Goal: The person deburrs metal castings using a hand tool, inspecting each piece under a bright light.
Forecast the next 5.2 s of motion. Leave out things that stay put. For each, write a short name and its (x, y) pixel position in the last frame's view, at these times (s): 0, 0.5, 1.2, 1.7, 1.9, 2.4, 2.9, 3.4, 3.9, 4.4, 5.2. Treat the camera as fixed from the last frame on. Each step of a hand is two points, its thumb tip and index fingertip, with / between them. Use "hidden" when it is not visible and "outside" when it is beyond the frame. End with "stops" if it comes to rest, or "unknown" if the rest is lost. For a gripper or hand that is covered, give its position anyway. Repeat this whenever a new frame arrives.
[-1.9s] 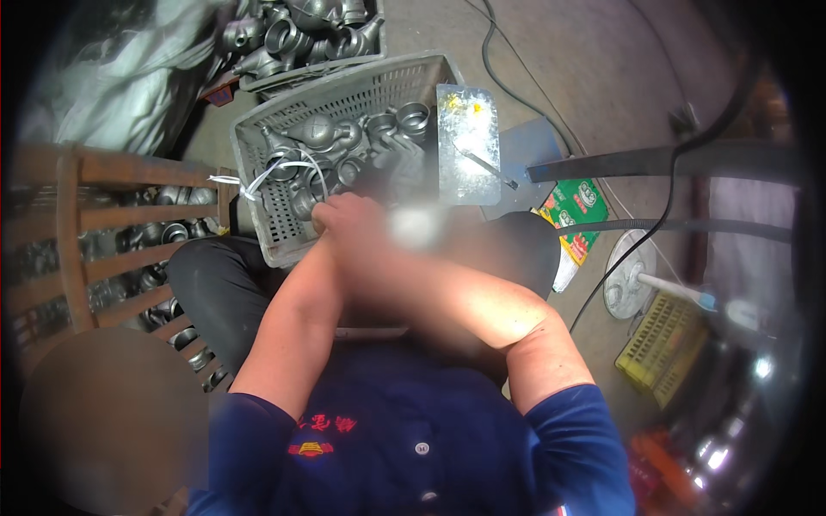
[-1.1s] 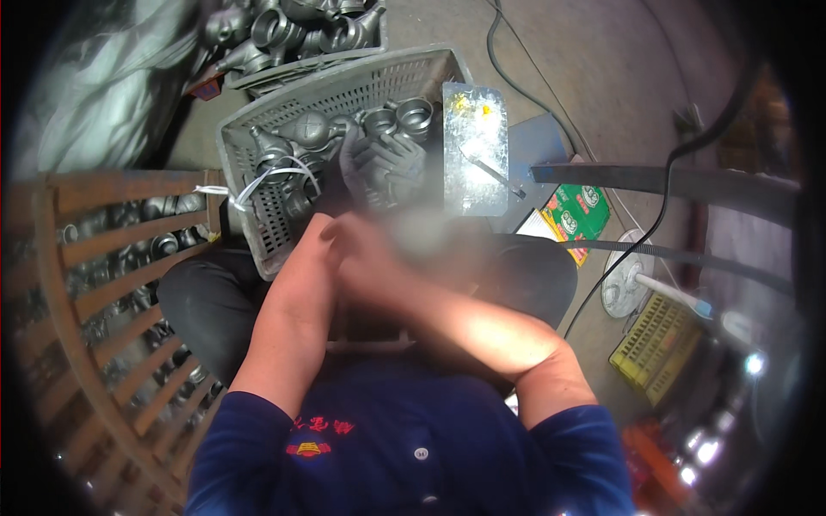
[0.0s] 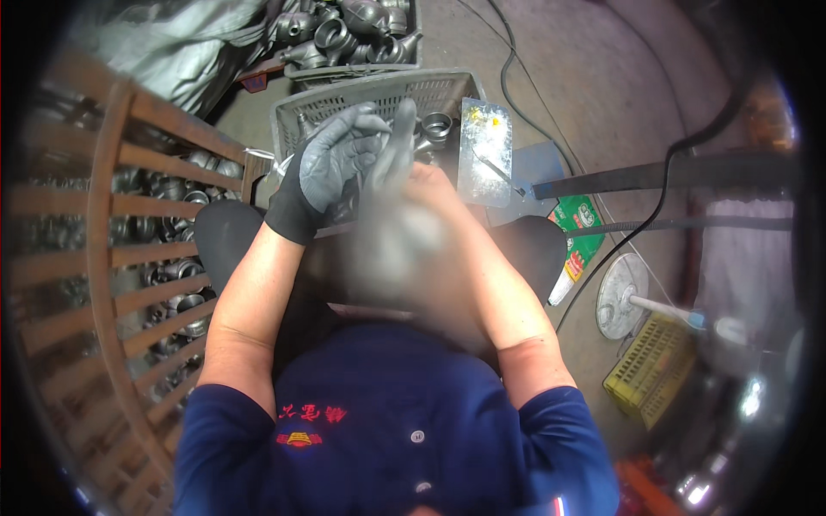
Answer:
left hand: (344, 116)/(372, 111) (381, 239)/(373, 197) (358, 212)/(367, 187) (385, 238)/(383, 187) (383, 234)/(383, 187) (363, 218)/(368, 173) (379, 277)/(394, 229) (403, 290)/(412, 257) (430, 303)/(462, 286) (438, 322)/(467, 304) (424, 204)/(427, 203)
right hand: (390, 184)/(379, 178) (393, 214)/(393, 210) (399, 249)/(399, 214) (392, 230)/(395, 218) (406, 252)/(404, 235) (382, 256)/(384, 229) (396, 238)/(413, 219) (366, 260)/(350, 251) (343, 264)/(318, 248) (337, 282)/(307, 267) (487, 188)/(497, 181)

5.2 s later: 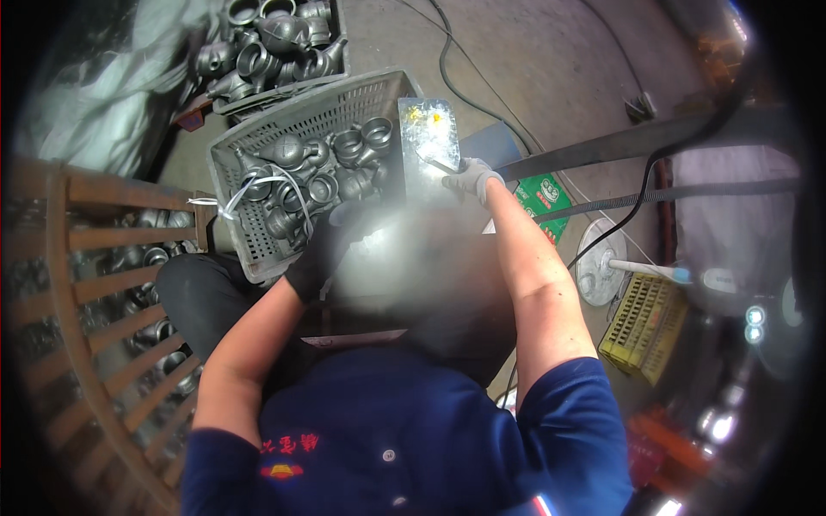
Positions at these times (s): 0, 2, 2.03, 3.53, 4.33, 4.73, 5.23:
shiny metal mixing plate with yellow paste: (430, 155) (227, 249) (224, 248) (283, 175) stops
thin metal scraper blade: (448, 169) (136, 183) (121, 189) hidden hidden hidden hidden
left hand: (371, 219)/(376, 215) (246, 255)/(243, 228) (245, 256)/(243, 229) (298, 183)/(309, 175) stops
right hand: (438, 183)/(448, 172) (198, 172)/(178, 141) (175, 179)/(158, 148) (131, 163)/(108, 171) (143, 168)/(132, 170) (149, 166)/(143, 168) (142, 161)/(135, 161)

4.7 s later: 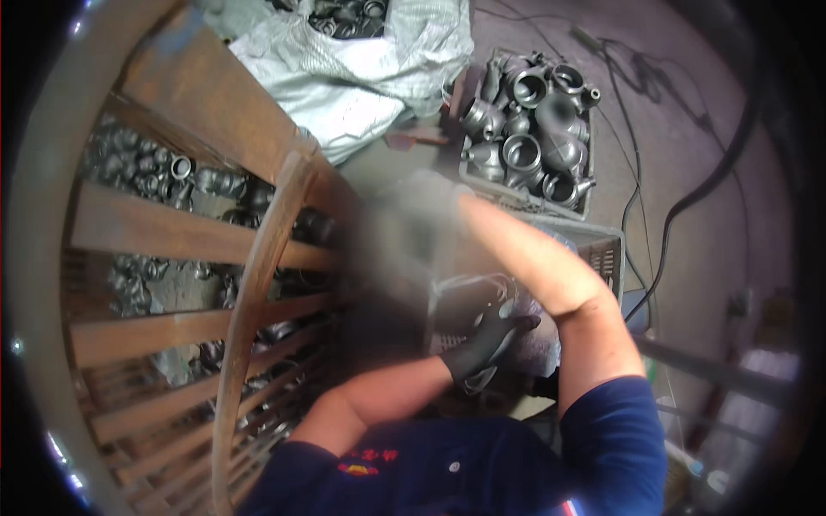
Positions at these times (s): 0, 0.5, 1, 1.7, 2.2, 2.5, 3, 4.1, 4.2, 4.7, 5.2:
left hand: (537, 314)/(536, 301) (534, 313)/(536, 302) (532, 315)/(527, 298) (523, 328)/(524, 321) (540, 333)/(534, 321) (543, 327)/(536, 320) (542, 324)/(540, 320) (540, 327)/(540, 328) stops
right hand: (389, 201)/(373, 190) (391, 195)/(371, 180) (394, 198)/(351, 179) (382, 203)/(343, 183) (370, 216)/(344, 206) (374, 216)/(344, 205) (371, 210)/(355, 202) (373, 220)/(340, 207) (379, 223)/(349, 211) (378, 242)/(356, 215) (375, 223)/(355, 211)

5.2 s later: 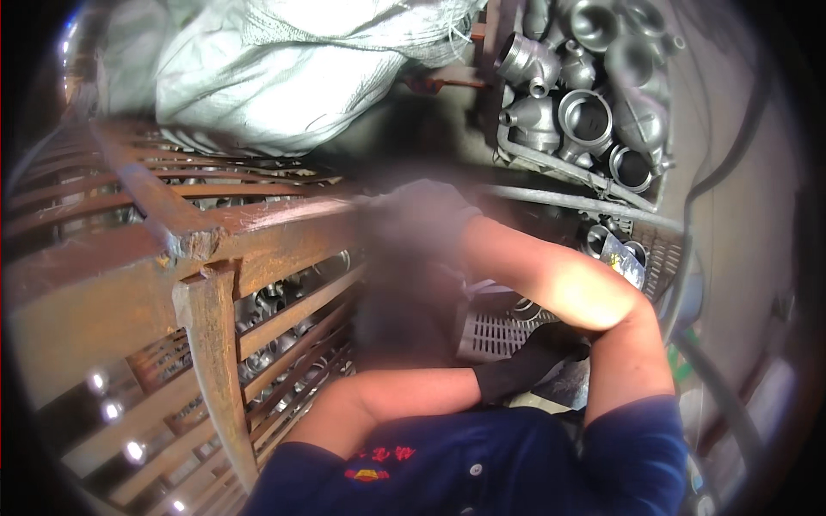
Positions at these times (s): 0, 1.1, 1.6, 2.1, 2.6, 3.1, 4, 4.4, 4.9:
right hand: (381, 230)/(357, 211) (391, 210)/(374, 195) (395, 250)/(364, 204) (394, 244)/(365, 208) (389, 230)/(362, 210) (404, 212)/(389, 199) (396, 218)/(362, 195) (385, 229)/(350, 209) (392, 221)/(361, 202)

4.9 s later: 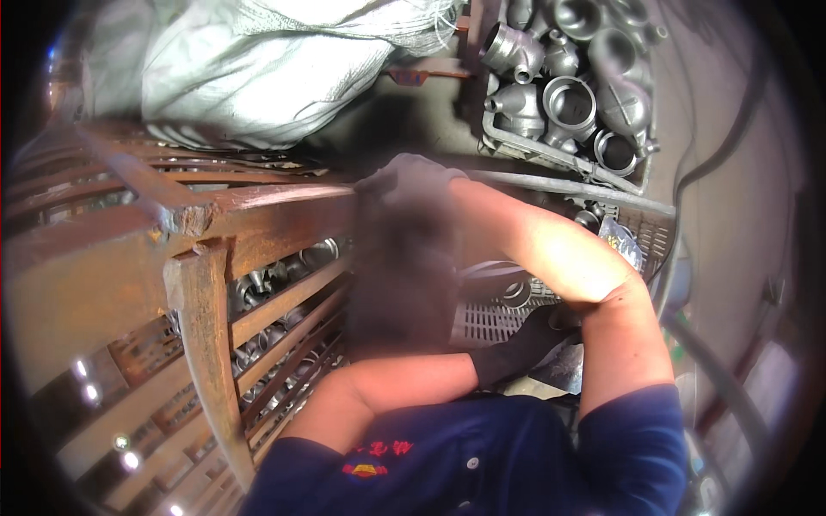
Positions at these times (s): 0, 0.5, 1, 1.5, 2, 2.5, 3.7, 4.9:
shiny metal mixing plate with yellow paste: (576, 335) (579, 336) (587, 337) (575, 280) (579, 372) (550, 416) (566, 380) (527, 486)
thin metal scraper blade: hidden hidden hidden (671, 295) hidden hidden (575, 379) (549, 471)
left hand: (581, 331)/(577, 330) (581, 331)/(576, 325) (577, 333)/(579, 326) (569, 298)/(575, 276) (553, 396)/(574, 362) (516, 439)/(541, 419) (507, 433)/(523, 383) (494, 499)/(516, 474)
right hand: (380, 206)/(349, 189) (392, 189)/(373, 179) (400, 227)/(371, 210) (679, 301)/(673, 250) (596, 380)/(584, 359) (558, 398)/(553, 381) (592, 398)/(591, 385) (559, 481)/(556, 472)

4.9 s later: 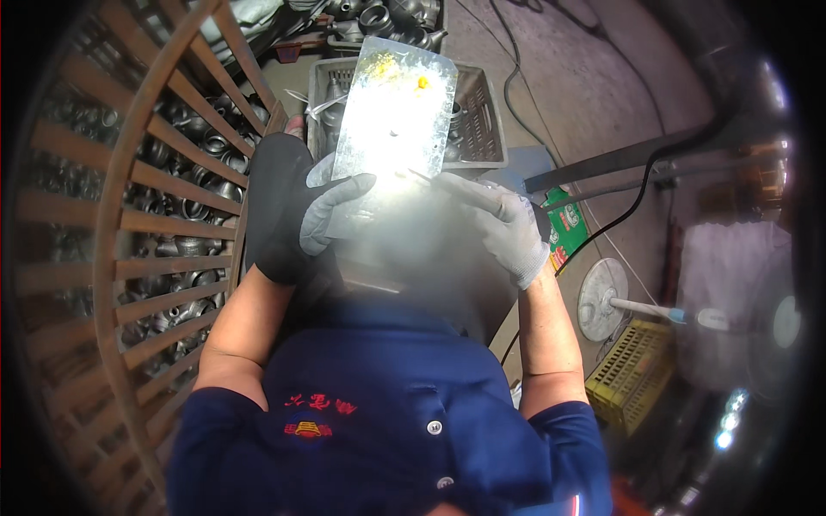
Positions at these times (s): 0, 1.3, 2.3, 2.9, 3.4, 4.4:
shiny metal mixing plate with yellow paste: (392, 133) (384, 113) (399, 125) stops
thin metal scraper blade: (436, 184) (424, 176) (432, 150) (449, 125) (453, 116) (456, 118)
left hand: (370, 174)/(382, 151) (366, 167)/(367, 146) (382, 173)/(390, 147) (369, 193)/(374, 167) (373, 193)/(377, 167) (371, 202)/(377, 178)
right hand: (464, 211)/(442, 178) (442, 206)/(433, 169) (450, 180)/(441, 143) (477, 159)/(470, 125) (480, 148)/(473, 115) (483, 148)/(470, 119)

